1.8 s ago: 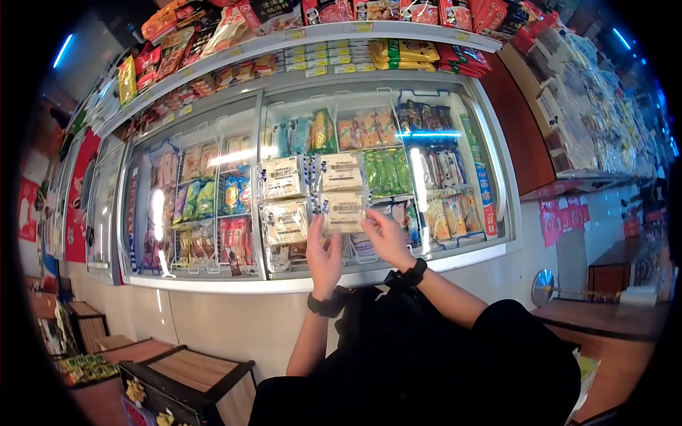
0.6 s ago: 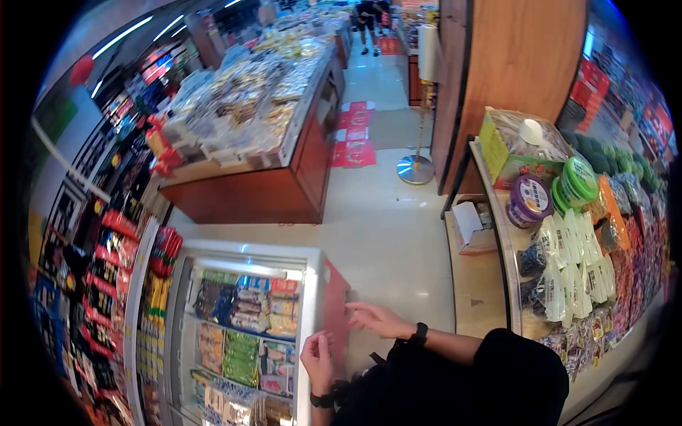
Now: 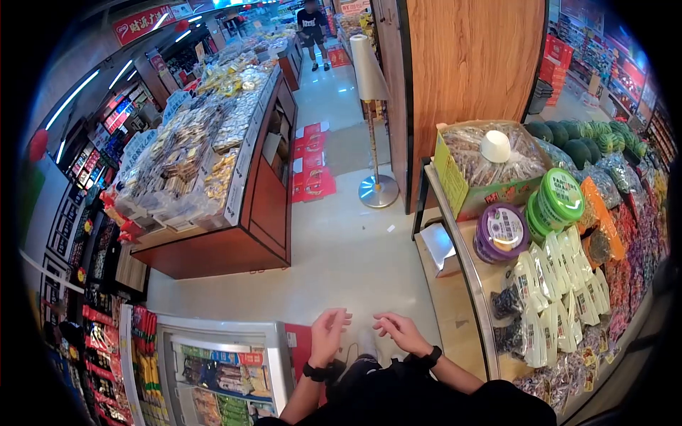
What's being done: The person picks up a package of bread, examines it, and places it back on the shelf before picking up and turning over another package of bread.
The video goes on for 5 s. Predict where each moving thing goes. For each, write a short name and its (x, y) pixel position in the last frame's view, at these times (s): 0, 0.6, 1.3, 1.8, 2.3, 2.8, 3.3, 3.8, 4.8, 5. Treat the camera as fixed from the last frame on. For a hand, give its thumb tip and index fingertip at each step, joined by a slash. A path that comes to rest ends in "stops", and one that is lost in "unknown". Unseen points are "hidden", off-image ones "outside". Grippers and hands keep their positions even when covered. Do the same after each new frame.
left hand: (342, 314)/(346, 312) (288, 211)/(294, 212) (280, 150)/(284, 154) (274, 137)/(277, 140) (265, 121)/(268, 124) (261, 106)/(264, 109) (248, 111)/(250, 113) (221, 139)/(222, 140) (185, 176)/(189, 181) (183, 183)/(186, 188)
right hand: (382, 322)/(376, 318) (331, 215)/(333, 219) (290, 99)/(284, 94) (264, 82)/(259, 78) (243, 81)/(239, 78) (249, 68)/(247, 66) (242, 61)/(242, 60) (209, 80)/(209, 79) (188, 162)/(189, 166) (183, 179)/(186, 183)

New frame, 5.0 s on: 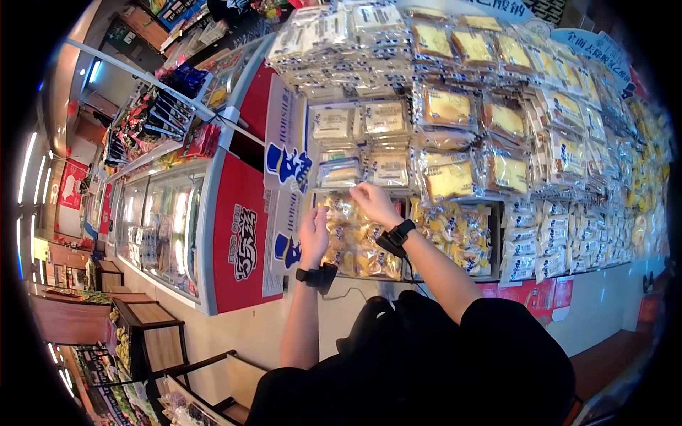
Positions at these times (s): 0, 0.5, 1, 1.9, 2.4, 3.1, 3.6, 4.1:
white bread packet with blue trim: (339, 170) (338, 169) (353, 188) (426, 312) (345, 352) (245, 371) (204, 371) (182, 360)
left hand: (321, 210)/(325, 210) (322, 179)/(319, 176) (330, 191)/(330, 188) (401, 321)/(413, 301) (323, 364)/(322, 355) (230, 386)/(227, 378) (198, 385)/(194, 382) (172, 372)/(168, 370)
right hand: (352, 191)/(353, 193) (341, 176)/(353, 165) (356, 186)/(366, 181) (439, 337)/(453, 325) (364, 369)/(366, 355) (242, 376)/(247, 369) (197, 373)/(197, 368) (175, 351)/(180, 350)

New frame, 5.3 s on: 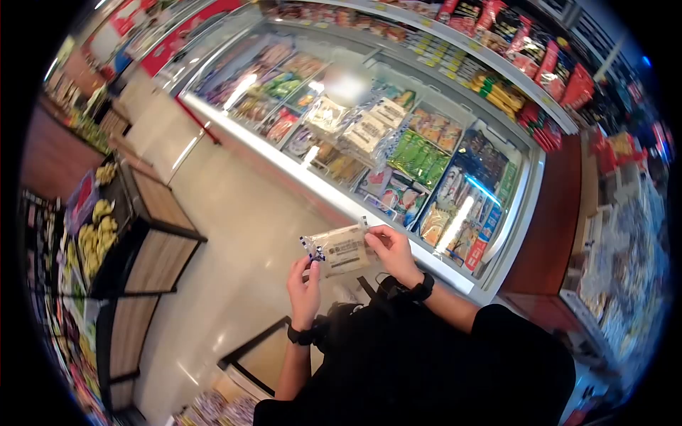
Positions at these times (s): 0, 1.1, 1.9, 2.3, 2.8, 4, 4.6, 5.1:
white bread packet with blue trim: (341, 250) (386, 103) (386, 113) (386, 113) (386, 113) hidden hidden hidden
left hand: (317, 265)/(313, 255) (367, 101)/(370, 89) (350, 100)/(359, 93) (378, 186)/(381, 190) (443, 335)/(445, 340) (531, 393)/(531, 398) (568, 377)/(572, 375) (579, 368)/(584, 365)
right hand: (367, 237)/(365, 232) (397, 101)/(406, 100) (393, 126)/(413, 126) (404, 214)/(412, 212) (444, 372)/(449, 364) (533, 406)/(534, 404) (573, 385)/(578, 380) (584, 375)/(587, 369)

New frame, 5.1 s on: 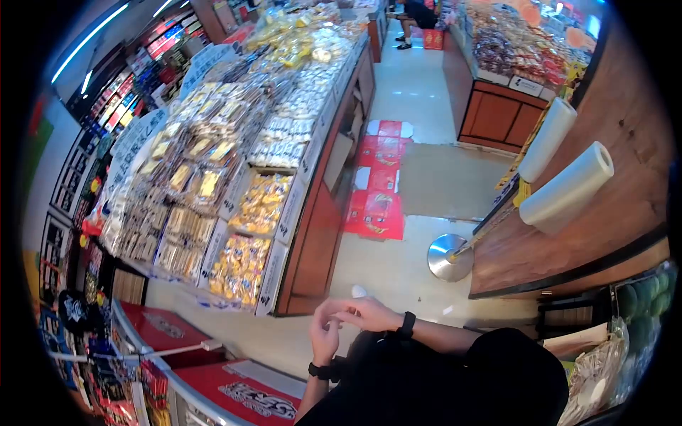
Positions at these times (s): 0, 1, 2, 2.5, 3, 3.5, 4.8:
small clear bread packet: hidden hidden (242, 205) (243, 210) (249, 213) (195, 186) hidden
left hand: (335, 317)/(329, 298) (291, 213)/(290, 197) (242, 224)/(242, 226) (241, 224)/(243, 224) (231, 235)/(234, 233) (222, 235)/(226, 234) (174, 234)/(176, 239)
right hand: (341, 317)/(331, 300) (286, 198)/(284, 187) (249, 196)/(258, 189) (248, 208)/(250, 198) (250, 204)/(251, 203) (205, 186)/(200, 187) (172, 222)/(172, 209)

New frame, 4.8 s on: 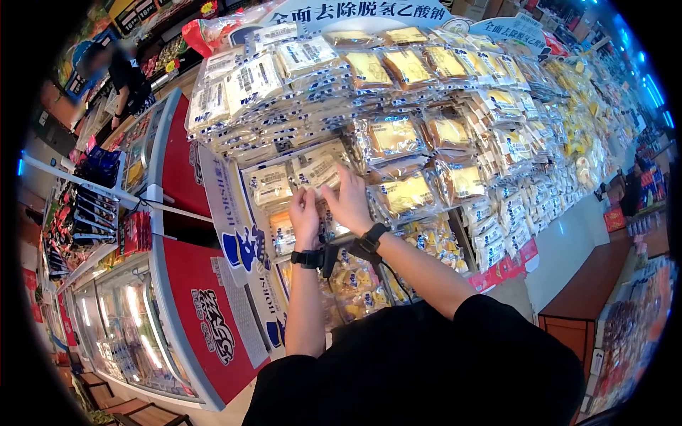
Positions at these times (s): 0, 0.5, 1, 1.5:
pale sandwich bread packet: (322, 170) (352, 219) (460, 312) (489, 360)
left hand: (310, 190)/(305, 187) (333, 247)/(324, 231) (441, 318)/(443, 299) (476, 369)/(480, 355)
right hand: (325, 189)/(340, 165) (385, 250)/(401, 215) (486, 332)/(490, 321) (513, 386)/(514, 380)

